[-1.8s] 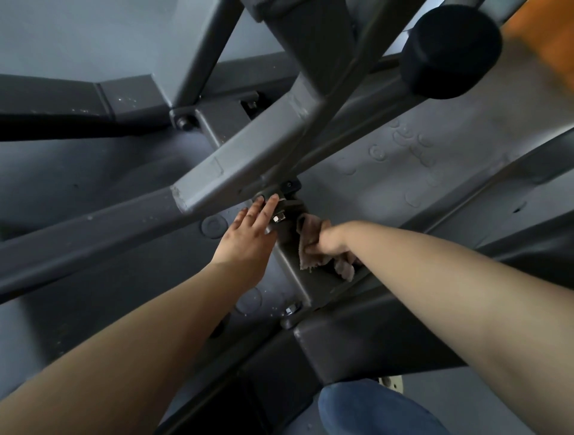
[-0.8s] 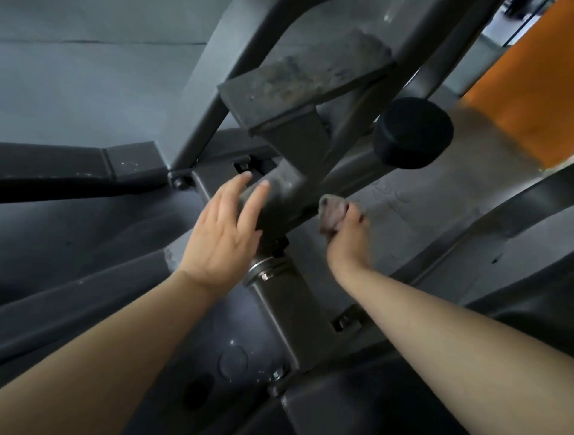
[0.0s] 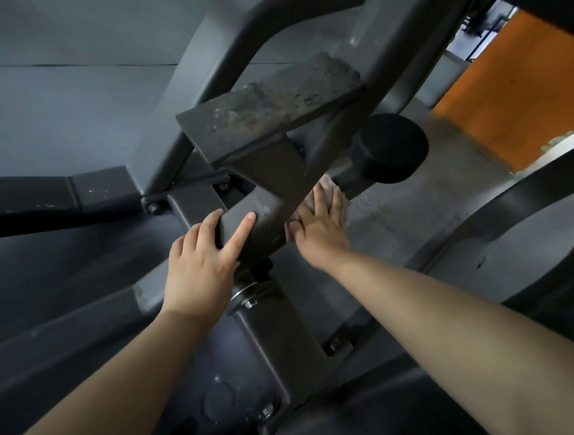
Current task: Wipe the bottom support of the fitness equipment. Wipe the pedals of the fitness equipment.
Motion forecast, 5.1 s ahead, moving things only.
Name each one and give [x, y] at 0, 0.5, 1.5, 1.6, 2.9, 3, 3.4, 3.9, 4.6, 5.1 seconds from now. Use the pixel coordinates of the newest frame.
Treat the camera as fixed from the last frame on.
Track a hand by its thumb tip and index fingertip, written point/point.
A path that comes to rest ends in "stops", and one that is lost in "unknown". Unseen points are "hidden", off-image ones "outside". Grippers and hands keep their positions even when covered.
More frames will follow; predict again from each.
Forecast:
small pink cleaning cloth: [323, 199] [307, 216] [317, 200] [318, 199] [108, 337] [80, 356] outside hidden hidden hidden
left hand: [227, 269]/[243, 212] [219, 273]/[241, 212] [217, 278]/[240, 212] [218, 280]/[240, 211] unknown
right hand: [292, 217]/[295, 194] [289, 221]/[329, 203] unknown

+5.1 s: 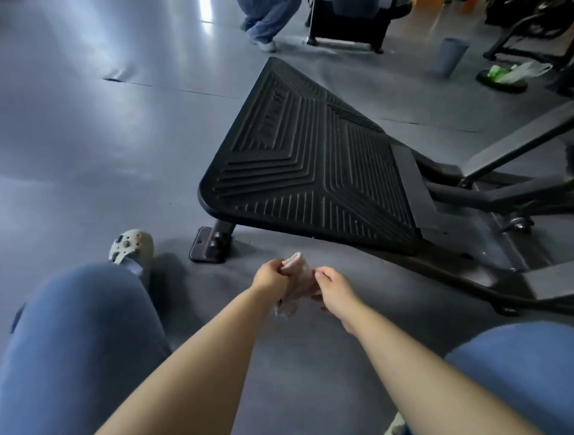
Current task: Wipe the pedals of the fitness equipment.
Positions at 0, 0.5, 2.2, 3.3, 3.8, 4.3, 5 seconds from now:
small pink cleaning cloth: [297, 280] [231, 294] [227, 215] [226, 220] [221, 231] [225, 226] [216, 243]
left hand: [288, 278]/[292, 267] [232, 275]/[227, 272] [189, 234]/[216, 215] [203, 222]/[231, 208] [193, 218]/[223, 199] [193, 222]/[224, 213] [183, 224]/[215, 223]
right hand: [317, 272]/[308, 271] [230, 280]/[231, 275] [216, 211]/[237, 217] [222, 213]/[244, 223] [214, 222]/[239, 238] [218, 219]/[239, 232] [209, 234]/[220, 239]

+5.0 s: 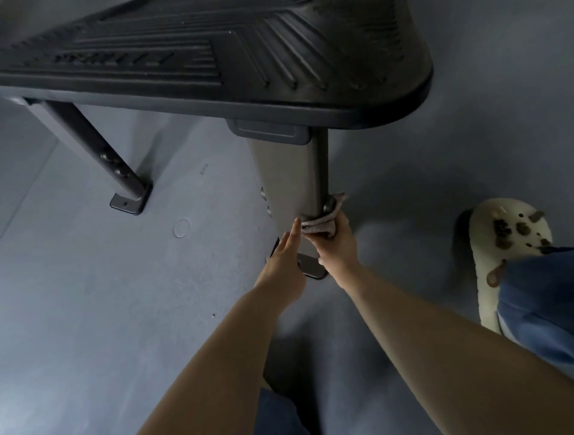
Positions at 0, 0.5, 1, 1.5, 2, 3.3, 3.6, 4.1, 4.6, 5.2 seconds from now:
small pink cleaning cloth: [323, 221] [325, 236] [309, 230] [302, 184] [277, 179] [275, 203] [300, 236] [267, 166] [288, 165] [281, 159]
left hand: [289, 266]/[296, 214] [294, 253]/[290, 213] [308, 231]/[297, 229] [275, 186]/[260, 178] [315, 159]/[269, 147] [294, 186]/[264, 181] [310, 226]/[284, 234] [284, 156]/[241, 148] [276, 149]/[246, 119] [286, 152]/[271, 115]
right hand: [304, 232]/[318, 214] [293, 238]/[310, 229] [316, 237]/[311, 217] [332, 192]/[322, 173] [351, 208]/[303, 187] [320, 128]/[234, 104] [318, 127]/[236, 102] [323, 137]/[243, 104] [341, 145]/[240, 105] [268, 156]/[244, 78]

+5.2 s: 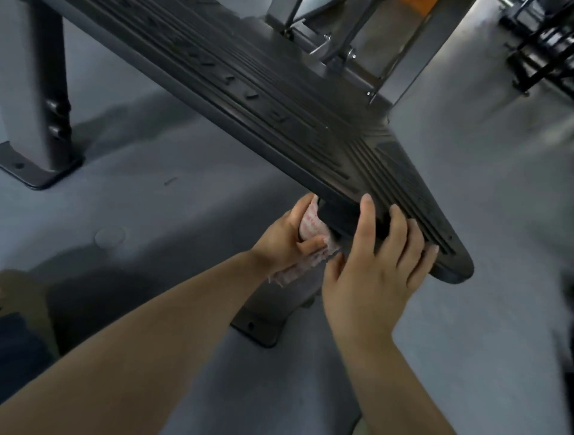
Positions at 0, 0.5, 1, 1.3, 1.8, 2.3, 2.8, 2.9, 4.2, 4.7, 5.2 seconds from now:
small pink cleaning cloth: [311, 239] [296, 254] [296, 249] [290, 251] [280, 265] [301, 245] [282, 265] [272, 276] [30, 196] [39, 123] [19, 12]
left hand: [323, 238]/[315, 199] [302, 272]/[301, 218] [295, 269]/[301, 219] [286, 279]/[284, 242] [281, 276]/[274, 250] [305, 274]/[304, 219] [280, 288]/[276, 242] [272, 296]/[264, 252] [18, 172]/[36, 167] outside/[7, 14] outside
right hand: [344, 252]/[374, 198] [349, 258]/[378, 202] [276, 290]/[281, 249] [277, 296]/[278, 258] [297, 271]/[301, 238] [290, 277]/[286, 246] [287, 310]/[276, 265] [281, 323]/[270, 271] [45, 189]/[58, 204] [54, 105]/[39, 127] [23, 4]/[33, 13]

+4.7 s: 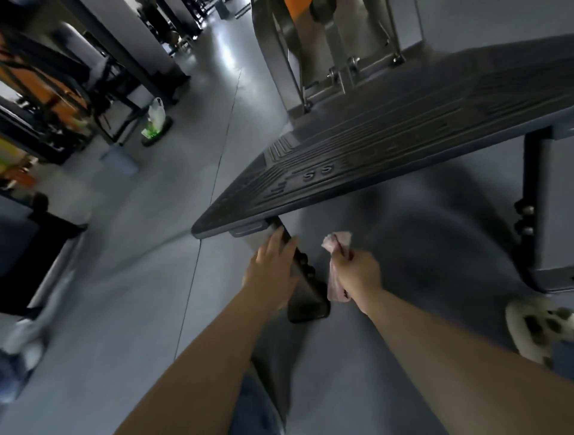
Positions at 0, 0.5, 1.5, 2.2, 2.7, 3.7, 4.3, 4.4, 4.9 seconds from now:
small pink cleaning cloth: [337, 263] [272, 230] [285, 244] [298, 252] [283, 235] [316, 283] [290, 263] [312, 294] [286, 239]
left hand: [298, 272]/[295, 227] [265, 269]/[256, 215] [260, 274]/[266, 223] [252, 268]/[270, 228] [252, 268]/[270, 228] [250, 269]/[270, 231] [239, 263]/[259, 238] [241, 267]/[260, 241] [240, 270]/[260, 239]
right hand: [336, 248]/[337, 265] [273, 225]/[272, 226] [282, 247]/[294, 236] [297, 254]/[307, 240] [284, 227]/[281, 229] [311, 267]/[327, 270] [264, 283]/[283, 260] [285, 294]/[312, 283] [262, 262]/[273, 240]

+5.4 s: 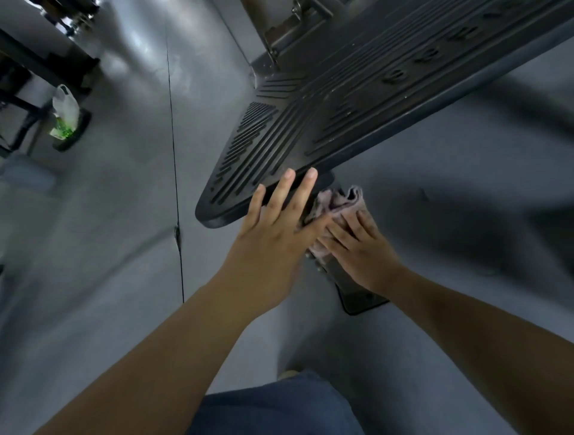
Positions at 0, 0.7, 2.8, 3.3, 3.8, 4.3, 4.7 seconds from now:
small pink cleaning cloth: [335, 213] [330, 244] [322, 216] [329, 236] [319, 265] [322, 262] [363, 272]
left hand: [290, 260]/[322, 202] [274, 299]/[303, 256] [328, 226]/[322, 204] [330, 242]/[321, 218] [321, 262]/[315, 241] [320, 248]/[330, 241] [379, 282]/[364, 265]
right hand: [334, 248]/[319, 224] [342, 273]/[324, 263] [292, 241]/[220, 202] [299, 262]/[242, 219] [369, 266]/[313, 225] [362, 270]/[320, 230] [360, 269]/[320, 230]

